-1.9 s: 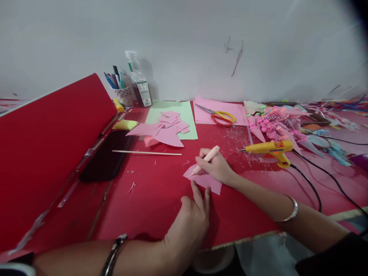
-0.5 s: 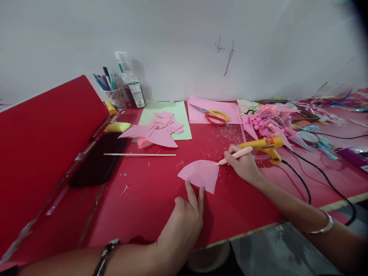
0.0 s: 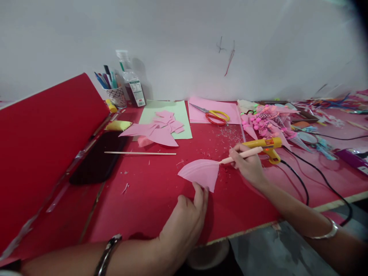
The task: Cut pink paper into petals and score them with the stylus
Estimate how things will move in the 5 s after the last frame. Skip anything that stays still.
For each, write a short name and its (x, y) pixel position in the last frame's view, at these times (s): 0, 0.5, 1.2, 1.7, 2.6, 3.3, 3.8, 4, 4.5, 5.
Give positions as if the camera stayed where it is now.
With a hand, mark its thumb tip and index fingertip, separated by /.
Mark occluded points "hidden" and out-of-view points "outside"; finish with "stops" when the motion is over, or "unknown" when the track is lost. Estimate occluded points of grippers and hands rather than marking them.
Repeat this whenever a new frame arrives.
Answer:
peach stylus pen: (241, 156) (205, 164) (216, 163) (232, 161) (244, 163) (209, 165) (208, 166) (210, 167) (228, 164) (239, 163)
right hand: (229, 151)/(233, 160) (195, 162)/(203, 169) (206, 160)/(214, 167) (222, 158)/(229, 165) (233, 156)/(231, 165) (198, 166)/(205, 171) (197, 167)/(205, 173) (200, 167)/(208, 172) (216, 163)/(222, 170) (227, 160)/(233, 169)

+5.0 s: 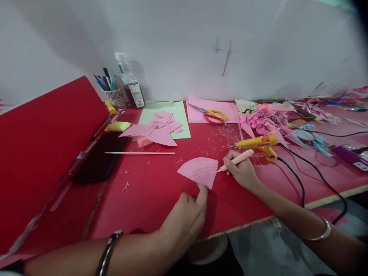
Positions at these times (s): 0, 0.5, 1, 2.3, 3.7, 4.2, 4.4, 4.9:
peach stylus pen: (236, 161) (214, 169) (213, 168) (231, 167) (221, 169) (231, 166) (232, 166) (227, 170)
right hand: (224, 159)/(230, 167) (202, 167)/(209, 176) (202, 169)/(208, 176) (218, 163)/(223, 172) (209, 169)/(217, 177) (218, 166)/(225, 173) (220, 165)/(225, 173) (215, 168)/(220, 177)

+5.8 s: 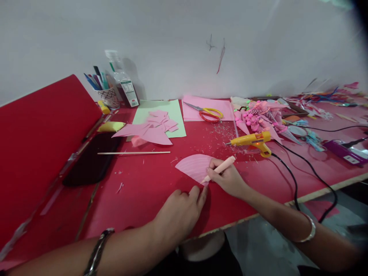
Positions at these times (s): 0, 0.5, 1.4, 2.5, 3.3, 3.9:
peach stylus pen: (220, 169) (223, 168) (227, 169) (212, 171) stops
left hand: (192, 204)/(205, 188) (191, 204)/(205, 189) (181, 198)/(199, 191) (174, 198)/(192, 190) (173, 196)/(193, 184) (177, 201)/(196, 192)

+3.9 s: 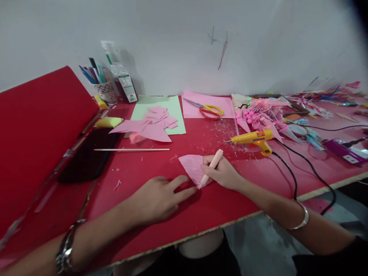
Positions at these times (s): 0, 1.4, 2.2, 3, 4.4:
peach stylus pen: (211, 169) (210, 166) (203, 148) (207, 151) (203, 167)
left hand: (176, 199)/(195, 190) (183, 200)/(195, 186) (182, 200)/(194, 185) (182, 200)/(190, 180) (176, 193)/(185, 178)
right hand: (202, 168)/(212, 173) (201, 165)/(211, 171) (194, 148)/(202, 153) (197, 148)/(203, 156) (193, 170)/(200, 175)

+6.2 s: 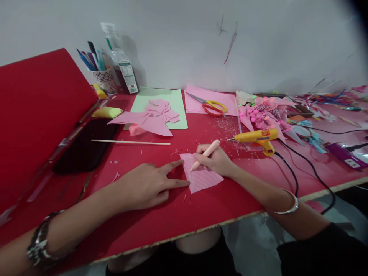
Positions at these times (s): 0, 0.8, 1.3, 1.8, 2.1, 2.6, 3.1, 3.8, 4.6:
peach stylus pen: (205, 155) (205, 146) (214, 147) (217, 178) (215, 179) (218, 171) (219, 155) (223, 153) (222, 192)
left hand: (165, 188)/(189, 184) (165, 187)/(189, 184) (171, 190)/(190, 184) (171, 196)/(191, 189) stops
right hand: (194, 156)/(200, 163) (193, 147)/(195, 152) (202, 147)/(202, 147) (201, 178)/(210, 184) (201, 180)/(210, 187) (204, 170)/(211, 177) (205, 153)/(212, 161) (211, 150)/(209, 152) (207, 191)/(208, 193)

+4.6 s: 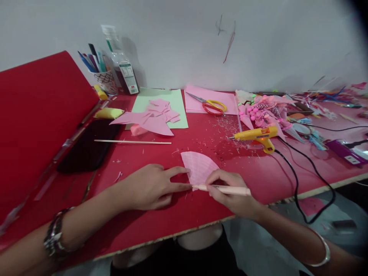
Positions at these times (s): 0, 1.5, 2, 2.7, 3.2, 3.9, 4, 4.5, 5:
peach stylus pen: (223, 189) (238, 164) (226, 192) (229, 188) (238, 180) (250, 175) (250, 176) (224, 186) (228, 180)
right hand: (208, 188)/(208, 190) (226, 159)/(226, 162) (210, 191)/(211, 194) (214, 184)/(217, 190) (224, 174)/(225, 179) (236, 166)/(235, 169) (236, 169)/(234, 170) (210, 184)/(211, 190) (215, 178)/(216, 183)

